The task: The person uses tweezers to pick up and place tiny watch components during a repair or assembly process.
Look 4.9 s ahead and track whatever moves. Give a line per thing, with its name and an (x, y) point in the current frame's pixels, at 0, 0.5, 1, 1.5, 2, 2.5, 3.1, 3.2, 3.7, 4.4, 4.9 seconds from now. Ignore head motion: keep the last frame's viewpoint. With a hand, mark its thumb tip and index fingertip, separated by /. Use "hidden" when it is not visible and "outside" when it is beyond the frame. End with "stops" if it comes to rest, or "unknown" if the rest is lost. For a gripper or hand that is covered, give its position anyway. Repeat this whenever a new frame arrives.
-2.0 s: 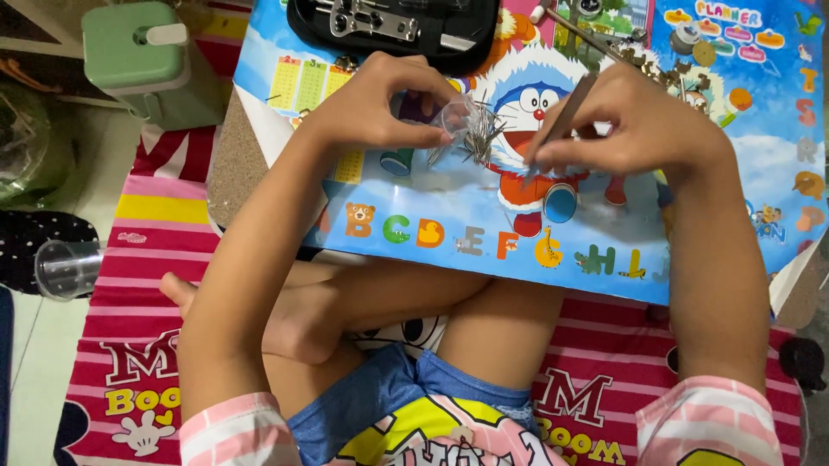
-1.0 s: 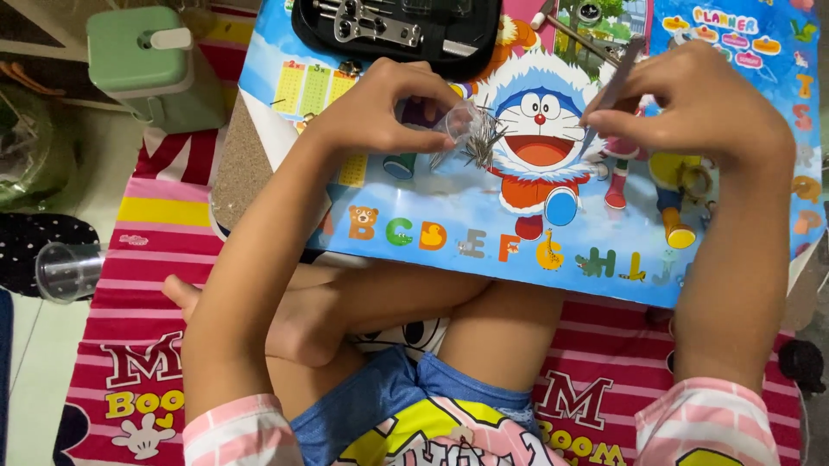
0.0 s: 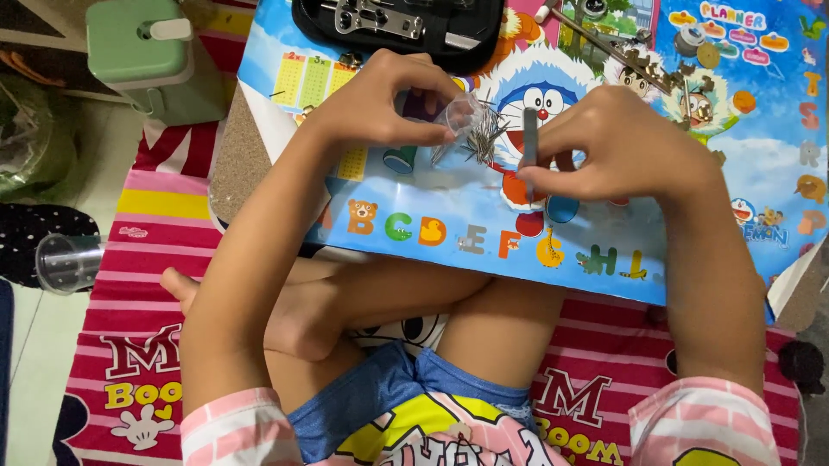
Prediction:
metal tweezers: (530, 158) (469, 173) (462, 185) (492, 150) (477, 158) (484, 159) (513, 152) (506, 157) (497, 167) (492, 150) (596, 77)
small clear plastic tube: (452, 127) (457, 127) (457, 128) (457, 129) (459, 128) (457, 126) (450, 98) (448, 97) (449, 105) (449, 108) (454, 121)
left hand: (442, 142)/(460, 106) (445, 144)/(459, 108) (444, 145)/(461, 110) (447, 144)/(463, 110) (448, 142)/(460, 109) (450, 140)/(462, 106) (448, 111)/(458, 76) (446, 112)/(458, 76) (443, 117)/(457, 85) (446, 122)/(457, 91) (444, 137)/(463, 104)
right hand: (537, 173)/(548, 176) (469, 190)/(491, 195) (461, 200)/(483, 208) (495, 162)/(526, 174) (478, 175)/(505, 186) (486, 173)/(511, 186) (500, 167)/(506, 175) (495, 172)/(504, 179) (485, 185)/(490, 187) (485, 162)/(486, 169) (578, 83)/(544, 83)

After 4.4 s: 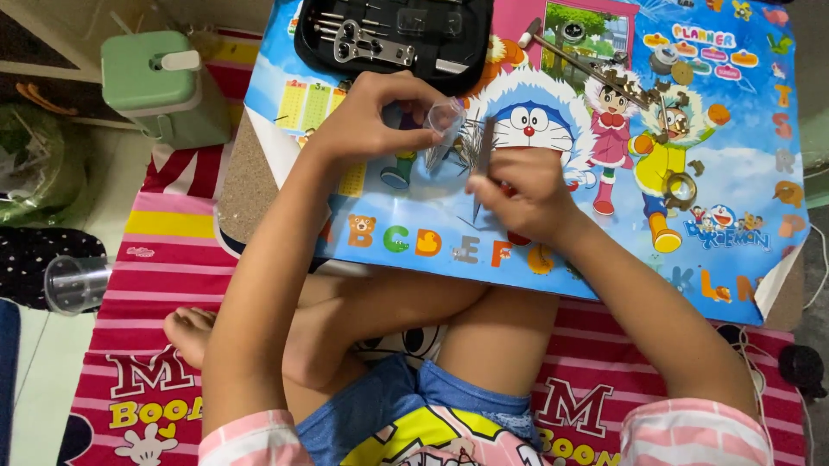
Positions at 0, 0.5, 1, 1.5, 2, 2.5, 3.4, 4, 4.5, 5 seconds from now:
metal tweezers: (482, 168) (576, 99) (589, 96) (592, 87) (559, 93) (542, 110) (539, 109) (526, 98) (557, 90) (569, 106)
left hand: (438, 144)/(447, 115) (436, 158)/(453, 126) (437, 162)/(454, 128) (437, 155)/(453, 122) (438, 146)/(452, 117) (436, 148)/(452, 117) (437, 149)/(450, 119) (436, 146)/(447, 116) (436, 148)/(446, 120) (436, 158)/(452, 124)
right hand: (476, 181)/(478, 187) (559, 105)/(528, 105) (569, 100)/(534, 104) (569, 88)/(544, 81) (532, 102)/(529, 91) (528, 116)/(524, 116) (521, 113)/(524, 121) (508, 115)/(510, 112) (524, 97)/(523, 93) (526, 101)/(529, 90)

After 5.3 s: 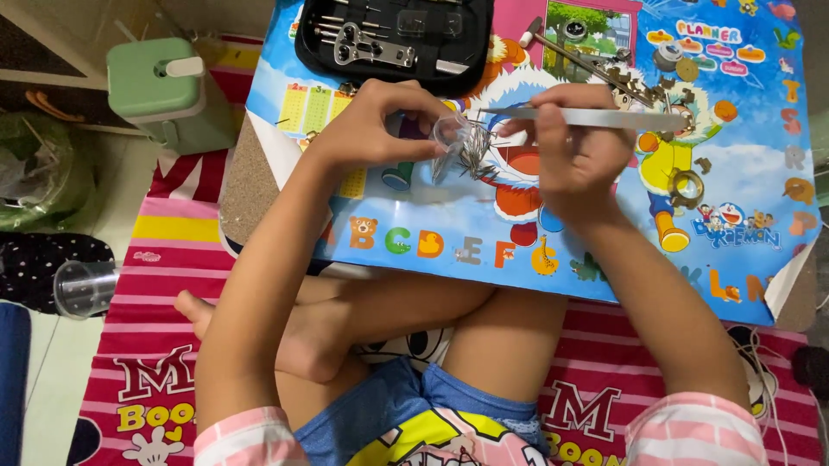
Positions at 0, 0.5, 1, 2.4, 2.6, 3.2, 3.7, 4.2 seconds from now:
metal tweezers: (583, 118) (555, 99) (583, 101) (532, 99) (516, 102) (525, 101) (543, 98) (597, 82)
right hand: (540, 109)/(539, 100) (536, 111)/(535, 82) (542, 102)/(544, 84) (510, 110)/(512, 101) (498, 117)/(504, 97) (509, 114)/(513, 97) (516, 114)/(515, 95) (547, 85)/(559, 53)

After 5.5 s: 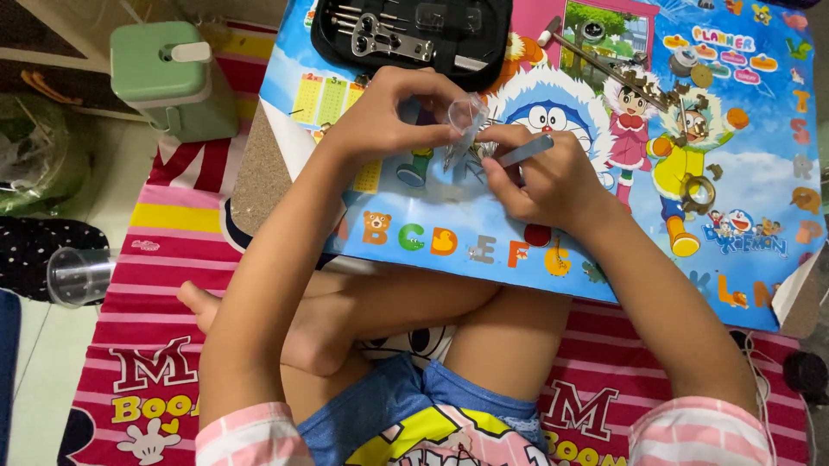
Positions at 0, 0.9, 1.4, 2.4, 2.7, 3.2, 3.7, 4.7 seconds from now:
metal tweezers: (513, 157) (619, 119) (589, 116) (523, 156) (558, 133) (523, 129) (510, 142) (599, 122)
right hand: (491, 160)/(489, 144) (580, 102)/(599, 86) (542, 107)/(562, 83) (495, 155)/(494, 147) (520, 138)/(520, 129) (492, 139)/(501, 124) (487, 149)/(492, 136) (560, 115)/(580, 101)

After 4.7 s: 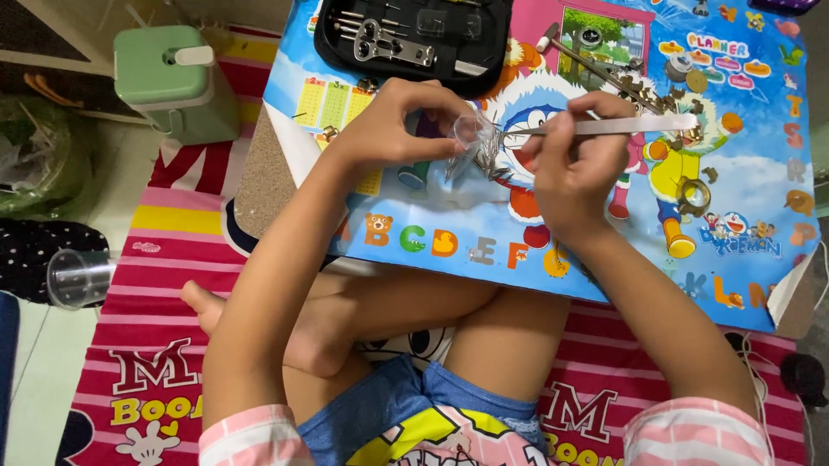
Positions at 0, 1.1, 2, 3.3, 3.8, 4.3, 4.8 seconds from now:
metal tweezers: (596, 127) (578, 139) (654, 87) (537, 101) (524, 109) (543, 102) (567, 89)
right hand: (557, 120)/(577, 106) (530, 125)/(556, 114) (619, 78)/(629, 61) (514, 110)/(517, 115) (509, 122)/(507, 114) (517, 115)/(512, 100) (528, 101)/(530, 82)

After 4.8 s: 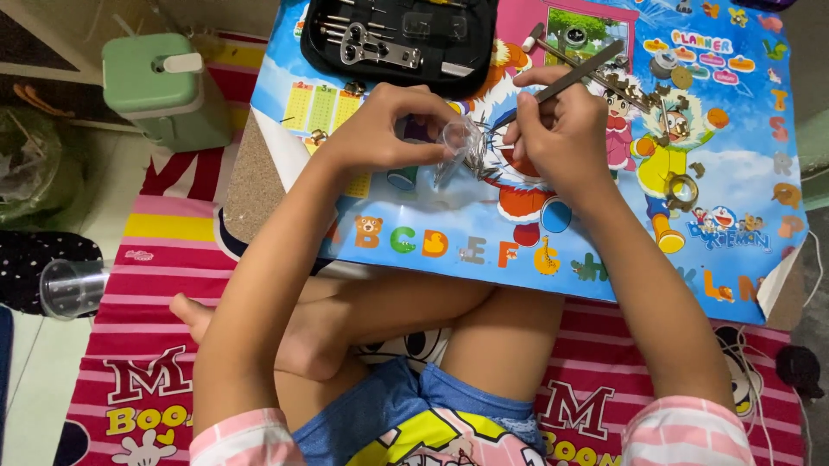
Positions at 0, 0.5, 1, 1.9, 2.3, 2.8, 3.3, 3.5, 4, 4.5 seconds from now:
metal tweezers: (554, 88) (601, 102) (561, 122) (552, 148) (568, 140) (569, 146) (535, 115) (530, 112) stops
right hand: (516, 101)/(518, 82) (547, 98)/(558, 76) (514, 116)/(524, 94) (541, 173)/(541, 167) (535, 158)/(543, 155) (513, 137)/(533, 128) (513, 121)/(520, 119) (508, 122)/(517, 118) (510, 116)/(523, 132) (508, 116)/(527, 134)

